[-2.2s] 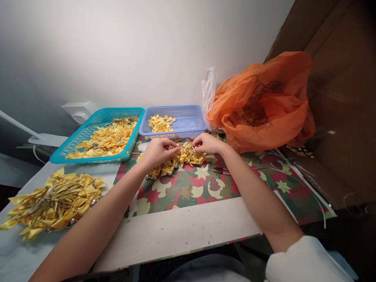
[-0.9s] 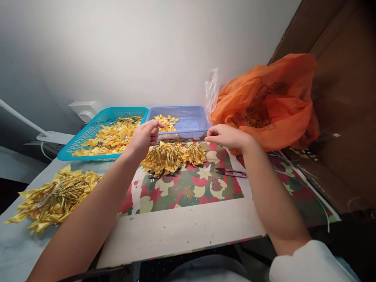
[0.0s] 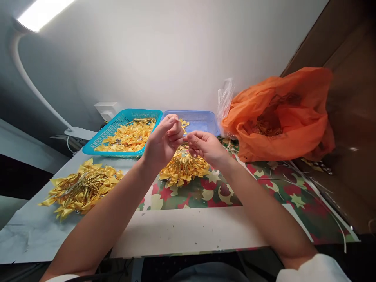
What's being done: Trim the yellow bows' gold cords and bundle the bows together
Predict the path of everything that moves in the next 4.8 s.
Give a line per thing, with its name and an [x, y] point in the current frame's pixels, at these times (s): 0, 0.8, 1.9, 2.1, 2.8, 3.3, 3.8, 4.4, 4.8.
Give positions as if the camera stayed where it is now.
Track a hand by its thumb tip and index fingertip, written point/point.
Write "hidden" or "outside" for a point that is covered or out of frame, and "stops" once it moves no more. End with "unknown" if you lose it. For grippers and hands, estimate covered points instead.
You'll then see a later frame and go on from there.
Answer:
bundle of yellow bows with gold cords: [184, 166] [184, 167] [183, 171] [187, 160] [203, 164] [198, 161] [194, 170] [195, 162] [194, 160]
white tie string: [184, 140] [192, 136] [180, 143] [184, 136] [198, 135] [196, 130] [194, 141] [195, 133] [198, 135]
left hand: [178, 118]/[173, 124] [197, 138]/[198, 132] [180, 119]/[179, 119] [174, 116]/[180, 114] [189, 149]/[193, 146] [194, 144]/[191, 143] [194, 158]/[188, 162] [187, 147]/[190, 143] [192, 150]/[193, 148]
right hand: [187, 134]/[188, 142] [194, 132]/[191, 124] [176, 157]/[188, 165] [187, 144]/[188, 152] [196, 145]/[198, 155] [191, 142]/[197, 153] [186, 152]/[193, 161] [189, 147]/[197, 156] [191, 146]/[194, 154]

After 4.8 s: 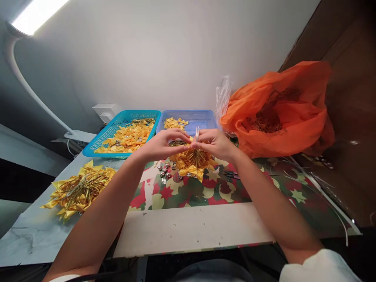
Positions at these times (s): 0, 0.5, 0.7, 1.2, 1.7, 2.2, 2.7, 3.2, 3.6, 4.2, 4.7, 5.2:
white tie string: [197, 133] [199, 133] [201, 130] [198, 133] [198, 130] [198, 130] [198, 129] [200, 130] [197, 131] [194, 147] [190, 148] [187, 145]
left hand: [191, 149]/[192, 147] [189, 143]/[191, 143] [189, 142]/[190, 141] [195, 149]/[195, 148] [195, 148]/[193, 150] [193, 146]/[192, 146] [197, 150]/[192, 154] [198, 145]/[194, 148] [194, 139]/[190, 143] [196, 145]/[194, 150] [197, 152]/[193, 157] [196, 145]/[191, 151]
right hand: [190, 145]/[194, 153] [192, 142]/[202, 151] [193, 142]/[205, 152] [193, 141]/[202, 152] [191, 141]/[198, 150] [189, 143]/[196, 152] [190, 144]/[192, 151] [195, 138]/[197, 128] [194, 139]/[197, 139] [191, 140]/[191, 142] [191, 141]/[191, 144] [193, 143]/[192, 144]

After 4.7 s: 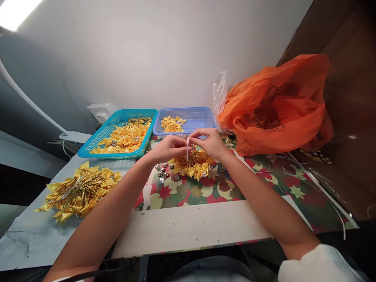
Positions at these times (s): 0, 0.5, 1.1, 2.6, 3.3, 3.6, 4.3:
bundle of yellow bows with gold cords: [192, 163] [189, 158] [187, 160] [189, 154] [190, 152] stops
white tie string: [187, 146] [184, 143] [176, 146] [180, 142] [176, 144] [174, 146] hidden
left hand: [194, 150]/[191, 156] [193, 144]/[188, 150] [188, 143]/[187, 148] [186, 139]/[185, 141] [176, 143]/[174, 148] [177, 142]/[176, 148] [157, 119]/[157, 129]
right hand: [188, 140]/[188, 142] [190, 142]/[189, 142] [189, 152]/[186, 152] [189, 143]/[193, 141] [202, 141]/[205, 139] [203, 139]/[204, 139] [247, 99]/[247, 101]

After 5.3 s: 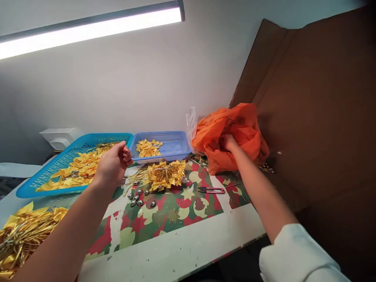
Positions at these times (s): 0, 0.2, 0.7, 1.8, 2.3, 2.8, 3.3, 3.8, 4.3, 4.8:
left hand: [127, 144]/[123, 152] [131, 145]/[127, 153] [181, 199]/[179, 194] [177, 209]/[176, 218] [177, 209]/[176, 216] [178, 209]/[178, 216] [183, 207]/[181, 202] [184, 206]/[186, 202] [180, 202]/[179, 194] [177, 203]/[178, 202]

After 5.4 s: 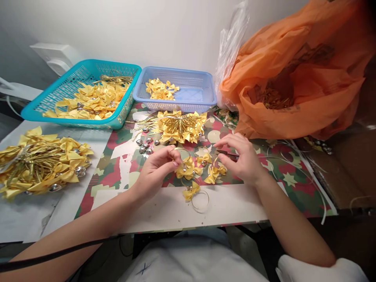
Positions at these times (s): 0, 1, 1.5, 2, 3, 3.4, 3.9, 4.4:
yellow bow with bell and gold loop: [192, 191] [192, 191] [192, 191] [192, 191] [196, 187] [195, 184] [196, 183] [195, 179]
yellow bow with bell and gold loop: [186, 168] [189, 169] [188, 170] [166, 157] [187, 164] stops
yellow bow with bell and gold loop: [215, 172] [214, 166] [207, 170] [171, 156] hidden hidden hidden hidden
left hand: [180, 160]/[177, 166] [187, 167]/[193, 156] [199, 176]/[203, 157] [168, 140]/[160, 145] [195, 176]/[195, 172] [201, 186]/[196, 177] [199, 190]/[194, 176] [198, 184]/[196, 178]
right hand: [218, 155]/[216, 152] [220, 155]/[221, 163] [208, 165]/[214, 172] [204, 183]/[214, 179] [203, 180]/[211, 190] [197, 178]/[202, 187] [198, 171]/[203, 176] [229, 158]/[236, 154]

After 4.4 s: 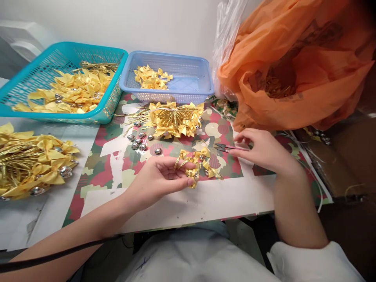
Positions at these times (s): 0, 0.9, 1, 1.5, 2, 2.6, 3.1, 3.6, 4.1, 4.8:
pink thread snips: [231, 149] [217, 162] [216, 163] [205, 167] [204, 169] [214, 160] [219, 156] [215, 166] [222, 154] [249, 130]
yellow bow with bell and gold loop: [193, 175] [190, 171] [190, 171] [192, 175] [192, 175] [191, 172] [190, 170] [189, 171] [196, 176] [172, 167]
yellow bow with bell and gold loop: [182, 159] [174, 156] [174, 156] [177, 158] [177, 158] [175, 157] [173, 156] [174, 156] [179, 157] hidden
left hand: [196, 181]/[194, 174] [194, 175]/[192, 169] [193, 176]/[192, 168] [195, 178]/[195, 171] [195, 179]/[195, 170] [195, 178]/[193, 169] [194, 177]/[191, 164] [192, 168]/[193, 163] [194, 174]/[202, 167] [176, 151]/[169, 169]
right hand: [228, 151]/[235, 147] [223, 163]/[229, 171] [218, 163]/[228, 172] [206, 170]/[215, 173] [205, 171]/[219, 176] [215, 163]/[226, 168] [218, 159]/[230, 164] [213, 171]/[227, 170] [199, 166]/[215, 166] [219, 144]/[241, 149]

